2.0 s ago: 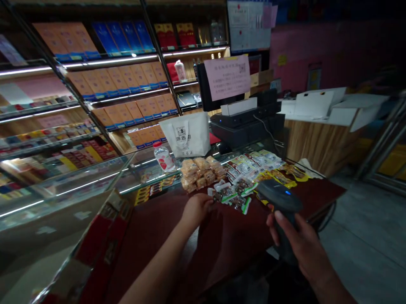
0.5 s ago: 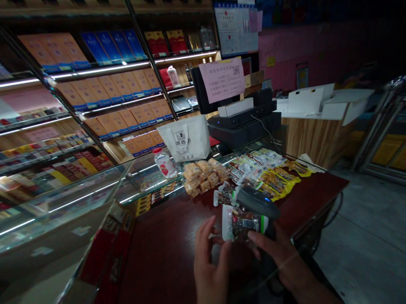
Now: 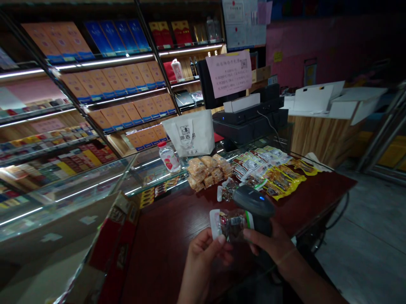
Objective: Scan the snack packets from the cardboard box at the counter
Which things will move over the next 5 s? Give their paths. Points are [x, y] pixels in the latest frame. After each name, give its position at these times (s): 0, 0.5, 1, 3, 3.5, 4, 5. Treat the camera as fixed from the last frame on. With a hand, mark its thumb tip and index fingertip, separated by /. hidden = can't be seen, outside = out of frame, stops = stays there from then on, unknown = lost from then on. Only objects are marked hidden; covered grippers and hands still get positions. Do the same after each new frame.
black handheld barcode scanner: [256, 209] [249, 212] [238, 222] [239, 228] [250, 218] [279, 207] [248, 202]
green-edged clear snack packet: [231, 225] [199, 202] [199, 202] hidden hidden hidden hidden
green-edged clear snack packet: [226, 193] [226, 193] [226, 193] [226, 193] [226, 193] [229, 194] [225, 209]
left hand: [226, 236]/[223, 241] [198, 211]/[197, 214] [196, 212]/[199, 215] unknown
right hand: [242, 226]/[247, 225] [246, 222]/[244, 234] [238, 231]/[238, 249] [242, 239]/[239, 253] [255, 227]/[245, 235] [282, 211]/[269, 215] [237, 213]/[243, 214]

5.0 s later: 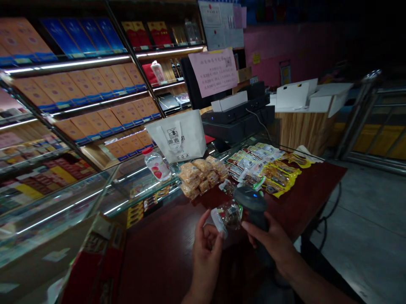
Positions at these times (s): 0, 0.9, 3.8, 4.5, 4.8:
black handheld barcode scanner: [252, 206] [261, 206] hidden [284, 213] [278, 211]
green-edged clear snack packet: [228, 217] [234, 223] hidden hidden hidden
green-edged clear snack packet: [228, 187] [228, 187] [228, 187] [234, 187] [238, 190]
left hand: [221, 231]/[208, 212] [233, 235]/[231, 227] [52, 254]/[48, 257] [228, 187]/[225, 187] [227, 191]/[220, 195]

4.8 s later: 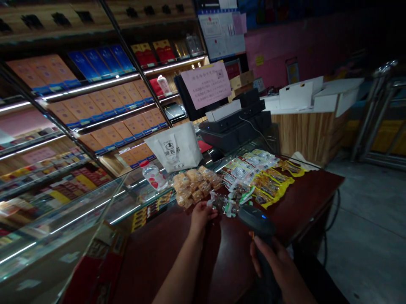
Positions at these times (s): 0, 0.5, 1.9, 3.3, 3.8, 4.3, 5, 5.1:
black handheld barcode scanner: [258, 226] [239, 220] [221, 246] hidden [225, 251] [227, 245] [276, 221] [272, 220]
green-edged clear snack packet: [221, 203] [209, 237] [192, 232] [30, 267] hidden hidden hidden hidden
left hand: [216, 201]/[210, 205] [203, 247]/[196, 249] [187, 239]/[184, 241] [17, 279]/[13, 280] unknown
right hand: [253, 233]/[250, 233] [229, 237]/[235, 232] [215, 263]/[220, 266] unknown

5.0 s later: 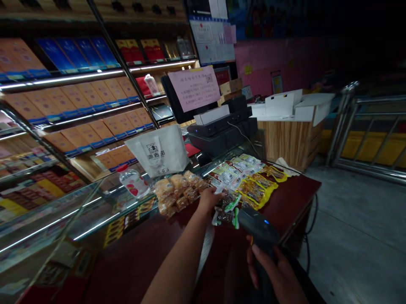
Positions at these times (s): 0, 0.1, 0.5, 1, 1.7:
black handheld barcode scanner: [261, 231] [257, 230] [237, 240] [197, 248] [194, 258]
green-edged clear snack packet: [228, 199] [224, 198] [187, 239] [168, 237] [168, 237]
left hand: [227, 193]/[221, 194] [223, 193]/[217, 196] [179, 241]/[175, 245] [160, 248]/[157, 254] [161, 249]/[160, 252]
right hand: [254, 243]/[248, 248] [252, 244]/[246, 248] [230, 251]/[229, 254] [193, 263]/[196, 276] [190, 274]/[195, 290]

